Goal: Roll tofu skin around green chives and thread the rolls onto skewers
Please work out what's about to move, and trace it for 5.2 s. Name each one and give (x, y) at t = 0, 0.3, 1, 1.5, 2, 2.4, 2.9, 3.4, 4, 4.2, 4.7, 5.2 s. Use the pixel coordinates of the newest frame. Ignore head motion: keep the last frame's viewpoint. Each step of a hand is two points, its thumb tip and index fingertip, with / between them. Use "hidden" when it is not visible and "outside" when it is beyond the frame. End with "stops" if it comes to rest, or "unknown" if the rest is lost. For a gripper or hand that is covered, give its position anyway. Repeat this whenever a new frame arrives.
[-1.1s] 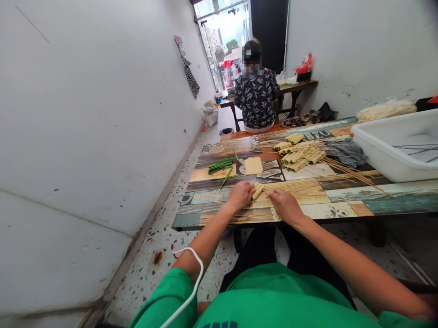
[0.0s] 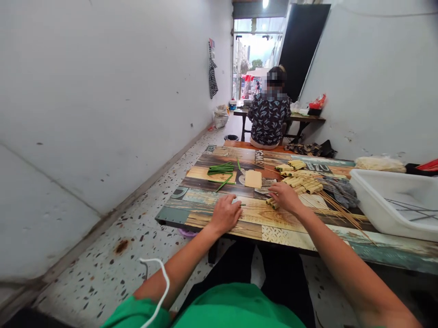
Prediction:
tofu skin sheet: (253, 179) (253, 179) (253, 177) (254, 178) (250, 205) (247, 207) stops
small bunch of green chives: hidden hidden hidden hidden hidden hidden hidden hidden (223, 167) (224, 166) (224, 166) (234, 165)
left hand: (242, 208)/(241, 207) (234, 204)/(233, 208) (231, 196)/(231, 199) (234, 201)/(233, 207) (241, 217)/(244, 217) (241, 220)/(236, 220) (241, 221)/(237, 220) (240, 212)/(243, 211) (216, 171)/(219, 172) (216, 174)/(219, 169) (225, 162)/(224, 162) (228, 161)/(227, 159)
right hand: (271, 192)/(269, 191) (255, 185)/(257, 187) (258, 179)/(257, 181) (260, 173)/(258, 174) (251, 203)/(250, 205) (227, 170)/(227, 170) (226, 169)/(228, 170) (228, 165)/(231, 168) (231, 167)/(232, 169) (234, 165)/(234, 167) (228, 169)/(228, 173) (239, 171)/(239, 173)

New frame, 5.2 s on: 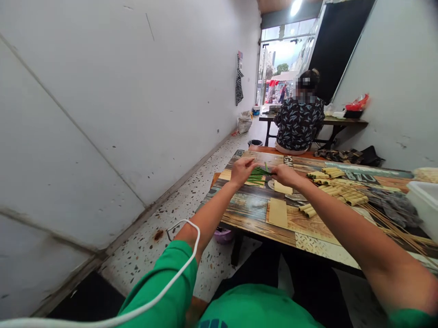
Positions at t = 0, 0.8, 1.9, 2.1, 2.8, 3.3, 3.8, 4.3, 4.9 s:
small bunch of green chives: (266, 170) (282, 208) (280, 213) (282, 216) (281, 218) hidden hidden hidden hidden
left hand: (261, 166)/(260, 164) (277, 206)/(281, 207) (277, 213)/(279, 213) (279, 218)/(280, 221) (280, 229)/(277, 225) (278, 217)/(280, 218) stops
right hand: (271, 176)/(270, 179) (280, 207)/(281, 213) (283, 215)/(284, 216) (286, 219)/(283, 223) (284, 222)/(282, 225) (283, 217)/(284, 223) (284, 216)/(286, 221) (287, 215)/(284, 217) (277, 217)/(279, 221)

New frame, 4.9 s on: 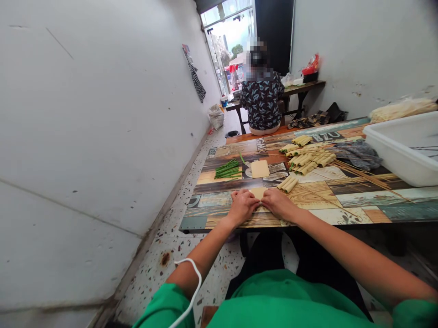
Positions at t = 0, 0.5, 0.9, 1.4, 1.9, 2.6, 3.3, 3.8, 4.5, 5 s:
skewer of tofu rolls: (287, 184) (287, 184) (287, 184) (287, 184) (287, 184) (287, 184) (288, 184) (271, 200) stops
tofu skin sheet: (258, 196) (257, 196) (259, 195) (258, 193) (259, 192) (259, 189) stops
left hand: (260, 203)/(260, 204) (260, 203)/(260, 204) (259, 202)/(258, 206) (259, 201)/(258, 206) (257, 196)/(258, 200) (259, 195)/(259, 198) (259, 189)/(258, 193) stops
right hand: (260, 203)/(264, 206) (262, 201)/(265, 206) (263, 201)/(265, 203) (262, 200)/(267, 203) (262, 199)/(266, 201) (263, 195)/(264, 196) (311, 192)/(310, 194) (297, 211)/(294, 214) stops

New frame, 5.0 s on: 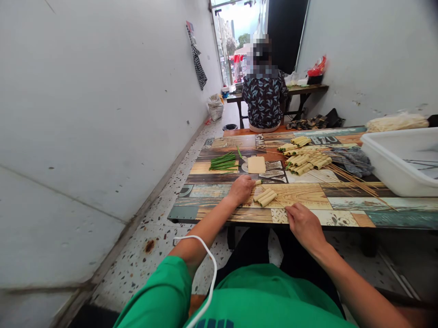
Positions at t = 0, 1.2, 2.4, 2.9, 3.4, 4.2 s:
skewer of tofu rolls: (266, 197) (258, 189) stops
bamboo skewer: hidden hidden (358, 183) (364, 185) (367, 217) (289, 223)
left hand: (254, 183)/(253, 189) (260, 190)/(255, 189) (260, 195)/(257, 189) stops
right hand: (288, 211)/(285, 215) (278, 200)/(276, 206) (383, 197)/(379, 203) (392, 201)/(391, 204) (369, 258)/(362, 239) (314, 253)/(303, 236)

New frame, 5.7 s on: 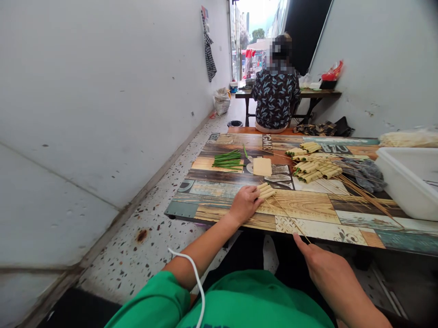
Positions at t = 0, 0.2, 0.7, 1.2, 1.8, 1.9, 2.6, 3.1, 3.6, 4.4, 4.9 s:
bamboo skewer: (288, 220) (288, 219) (286, 216) (281, 216) (277, 213) (277, 213) (275, 208) (276, 207) (274, 204) (271, 203) (269, 202)
right hand: (315, 257)/(294, 235) (317, 254)/(294, 233) (310, 246)/(291, 230) (305, 243)/(286, 227) (299, 240)/(281, 222) (298, 239)/(281, 222) (295, 228)/(278, 213) (297, 222)/(278, 211) (291, 217)/(277, 209) (293, 215)/(275, 205) (288, 214)/(271, 203)

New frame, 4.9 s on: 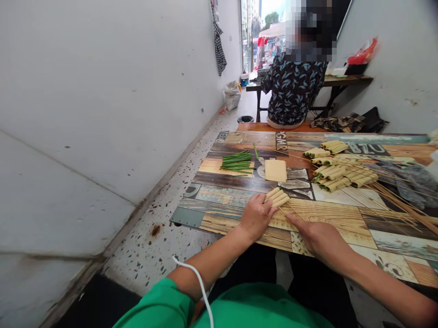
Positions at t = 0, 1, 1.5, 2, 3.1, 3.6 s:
skewer of tofu rolls: (276, 198) (277, 199) (278, 170) (267, 131) (266, 135) (266, 135)
bamboo skewer: (283, 213) (297, 224) (303, 193) (269, 141) (265, 150) (265, 150)
skewer of tofu rolls: hidden hidden hidden hidden (336, 160) (280, 125)
left hand: (276, 208)/(273, 207) (275, 209)/(274, 206) (251, 203)/(250, 193) (251, 206)/(255, 200) (253, 206)/(256, 205) (252, 207)/(256, 203)
right hand: (307, 230)/(285, 214) (306, 233)/(309, 243) (312, 200)/(317, 212) (267, 145)/(270, 147) (360, 164)/(361, 172) (304, 134)/(300, 141)

